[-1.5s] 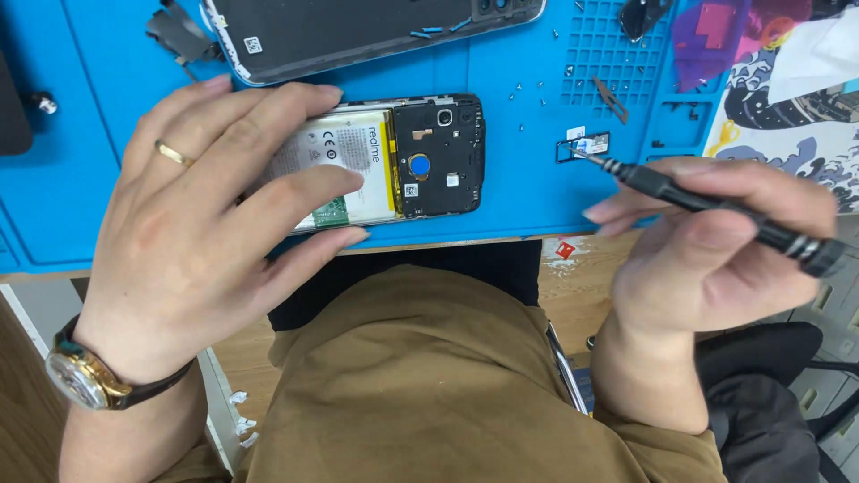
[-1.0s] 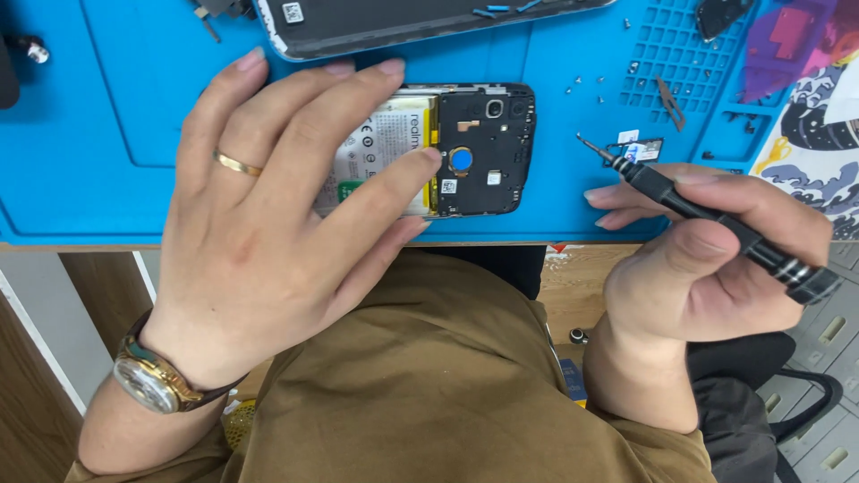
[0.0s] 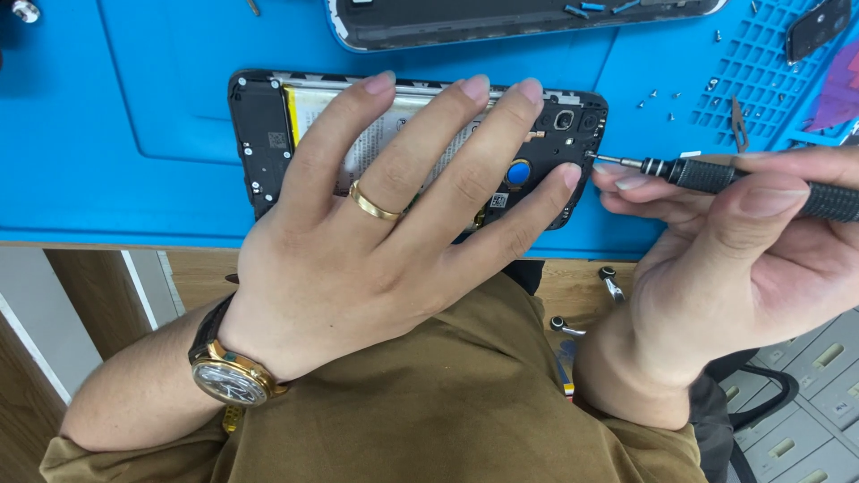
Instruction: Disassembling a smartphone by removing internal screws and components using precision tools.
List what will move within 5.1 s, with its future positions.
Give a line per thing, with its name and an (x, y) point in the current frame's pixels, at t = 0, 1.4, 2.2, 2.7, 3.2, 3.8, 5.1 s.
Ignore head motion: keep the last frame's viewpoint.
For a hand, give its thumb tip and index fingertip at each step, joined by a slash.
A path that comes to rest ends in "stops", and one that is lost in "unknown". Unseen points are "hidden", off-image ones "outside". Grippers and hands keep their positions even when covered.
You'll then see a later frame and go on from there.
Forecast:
black precision screwdriver: (735, 181) (689, 263) hidden hidden (712, 273) (691, 298) (687, 313)
opened smartphone with exposed battery: (416, 152) (414, 156) (403, 169) (410, 186) (421, 183) (427, 179) (434, 171)
tiny silver screw: (591, 154) (571, 202) hidden hidden hidden hidden hidden
left hand: (534, 195)/(572, 156) (511, 213)/(538, 171) (554, 178)/(536, 193) (490, 194)/(543, 190) (528, 246)/(541, 242) (539, 244)/(558, 236) (528, 244)/(534, 229)
right hand: (780, 180)/(751, 164) (722, 291)/(723, 241) unknown

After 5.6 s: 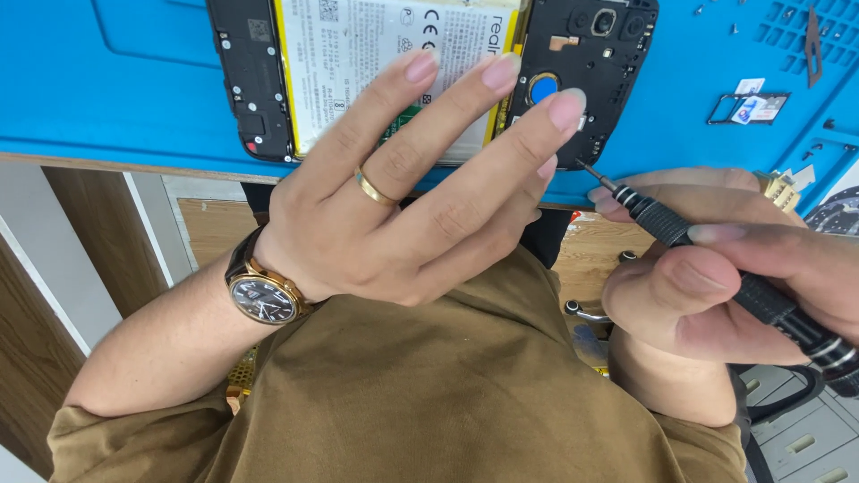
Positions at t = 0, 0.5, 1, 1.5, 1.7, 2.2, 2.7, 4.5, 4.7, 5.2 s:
black precision screwdriver: (725, 271) (834, 108) (833, 105) (774, 92) (773, 87) (768, 99) (791, 78) (847, 36) (821, 100) (744, 80)
tiny silver screw: hidden hidden (689, 47) (621, 72) (622, 66) (622, 69) hidden hidden hidden hidden
tiny silver screw: hidden hidden hidden hidden hidden hidden hidden (755, 11) (678, 76) (585, 71)
left hand: (535, 177)/(540, 146) (533, 219)/(521, 178) (525, 185)/(510, 181) (529, 178)/(513, 172) (531, 180)/(516, 172) (530, 176)/(522, 163) (545, 196)/(572, 124) (550, 168)/(561, 132) (554, 166)/(551, 139) (554, 169)/(552, 129)
right hand: (684, 228)/(706, 233) outside/(787, 151) outside/(790, 103) outside/(778, 72) outside/(794, 72) outside/(789, 84) (777, 104)/(802, 48) outside/(779, 137) outside/(759, 108) (831, 111)/(781, 52)

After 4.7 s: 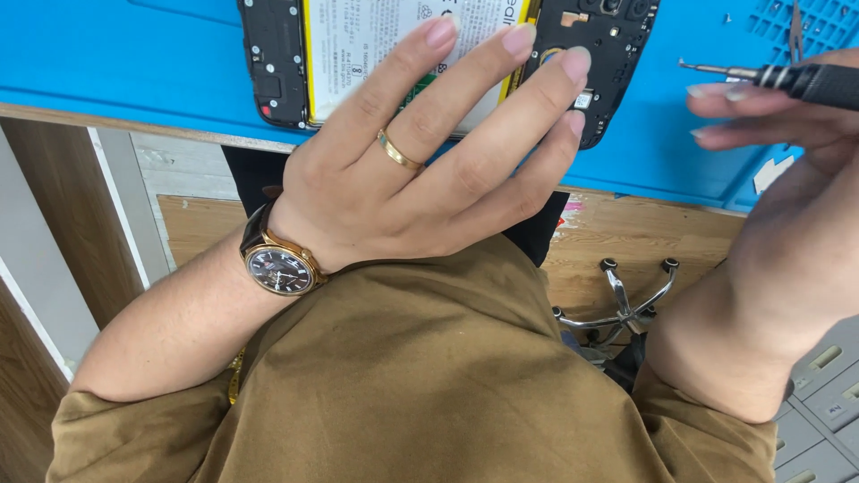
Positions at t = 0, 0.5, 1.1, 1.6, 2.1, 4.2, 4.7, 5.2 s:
black precision screwdriver: (812, 83) (753, 51) (767, 44) (757, 11) (762, 16) outside outside (701, 69)
tiny silver screw: (680, 62) (603, 45) (618, 65) (609, 48) (612, 44) hidden hidden hidden
tiny silver screw: hidden hidden hidden hidden hidden hidden (748, 17) (527, 139)
left hand: (573, 133)/(576, 102) (575, 135)/(576, 92) (565, 139)/(579, 86) (563, 141)/(575, 92) (572, 141)/(573, 100) (577, 207)/(581, 121) (563, 202)/(578, 136) (493, 201)/(482, 62)
right hand: outside/(753, 96) (839, 69)/(784, 29) (846, 43)/(695, 81) outside/(690, 58) (832, 0)/(687, 61) outside/(794, 70) outside/(798, 61) (710, 12)/(705, 5)

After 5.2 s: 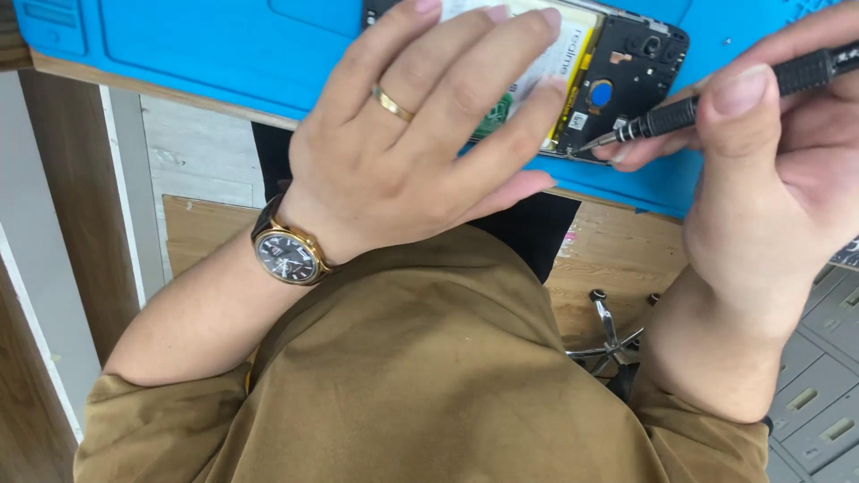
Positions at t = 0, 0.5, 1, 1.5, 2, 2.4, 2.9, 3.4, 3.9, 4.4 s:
black precision screwdriver: (718, 102) (691, 109) (715, 203) (766, 212) (806, 219) outside outside (768, 208) (640, 222) (555, 255)
opened smartphone with exposed battery: (517, 70) (508, 69) (516, 84) (509, 84) (514, 77) (493, 78) (505, 77) (529, 60) stops
tiny silver screw: hidden hidden hidden hidden hidden hidden (806, 60) (563, 159) hidden hidden
left hand: (557, 189)/(550, 82) (530, 137)/(541, 84) (561, 134)/(560, 103) (549, 140)/(554, 100) (562, 193)/(578, 95) (574, 194)/(583, 101) (579, 178)/(602, 93) (566, 163)/(565, 139) (523, 155)/(552, 127) (494, 136)/(533, 108)
right hand: (730, 59)/(720, 56) (708, 75)/(709, 75) (638, 211)/(688, 182) unknown

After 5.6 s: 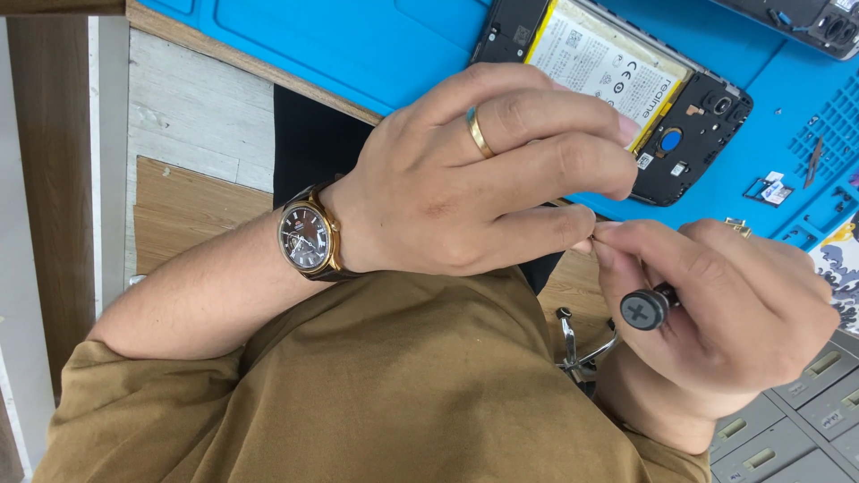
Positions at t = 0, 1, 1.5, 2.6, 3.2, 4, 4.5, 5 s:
black precision screwdriver: (650, 305) (679, 238) (669, 233) (806, 403) (793, 416) (830, 374) (836, 260) (792, 268)
opened smartphone with exposed battery: (607, 91) (607, 91) (607, 91) (607, 91) (607, 91) (607, 91) (606, 105) (609, 110)
tiny silver screw: hidden hidden hidden hidden (663, 293) (695, 280) (677, 186) hidden
left hand: (609, 195)/(588, 206) (611, 218)/(620, 223) (618, 205)/(613, 213) (703, 279)/(661, 292) (678, 280)/(655, 291) (658, 293)/(667, 248) (645, 148)/(636, 142) (649, 152)/(635, 126)
right hand: (613, 230)/(612, 228) (634, 223)/(637, 223) (636, 231)/(627, 227) outside/(831, 386) outside/(806, 400) outside/(806, 349) outside/(798, 228) (705, 232)/(790, 188)

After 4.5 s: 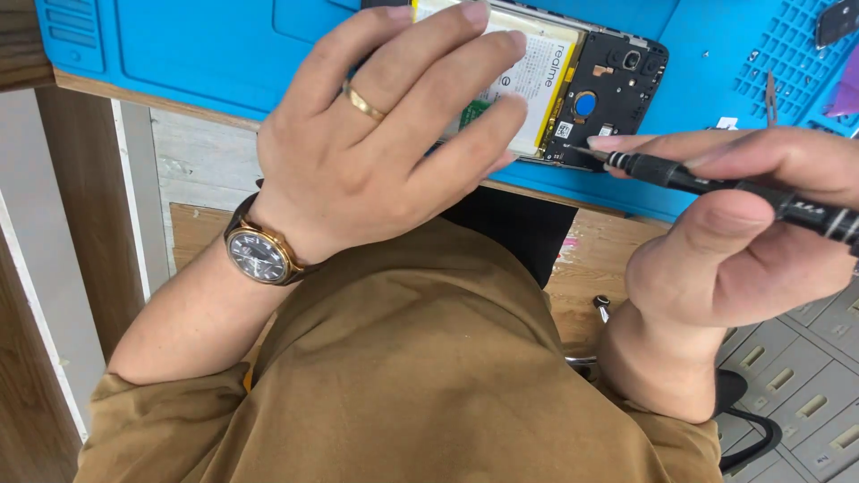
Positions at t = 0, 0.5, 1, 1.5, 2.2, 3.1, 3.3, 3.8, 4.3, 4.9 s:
black precision screwdriver: (725, 195) (706, 212) (601, 161) (635, 146) (604, 209) outside outside (842, 23) outside (823, 2)
opened smartphone with exposed battery: (510, 81) (514, 85) (508, 92) (501, 86) (486, 88) (482, 85) (482, 85) (486, 79) stops
tiny silver screw: (706, 54) (706, 54) (706, 54) (706, 54) (706, 54) (706, 54) (703, 45) (641, 64) (613, 42) hidden
left hand: (506, 113)/(504, 110) (508, 117)/(504, 95) (506, 174)/(504, 121) (497, 182)/(497, 129) (508, 149)/(511, 91) (502, 129)/(501, 75) (501, 122)/(500, 78) (502, 112)/(502, 73) stops
right hand: (735, 200)/(705, 169) (621, 189)/(686, 130) (617, 125)/(771, 224) (589, 158)/(702, 148) (610, 218)/(648, 279) outside/(850, 83) outside/(848, 73) outside/(853, 7) outside outside

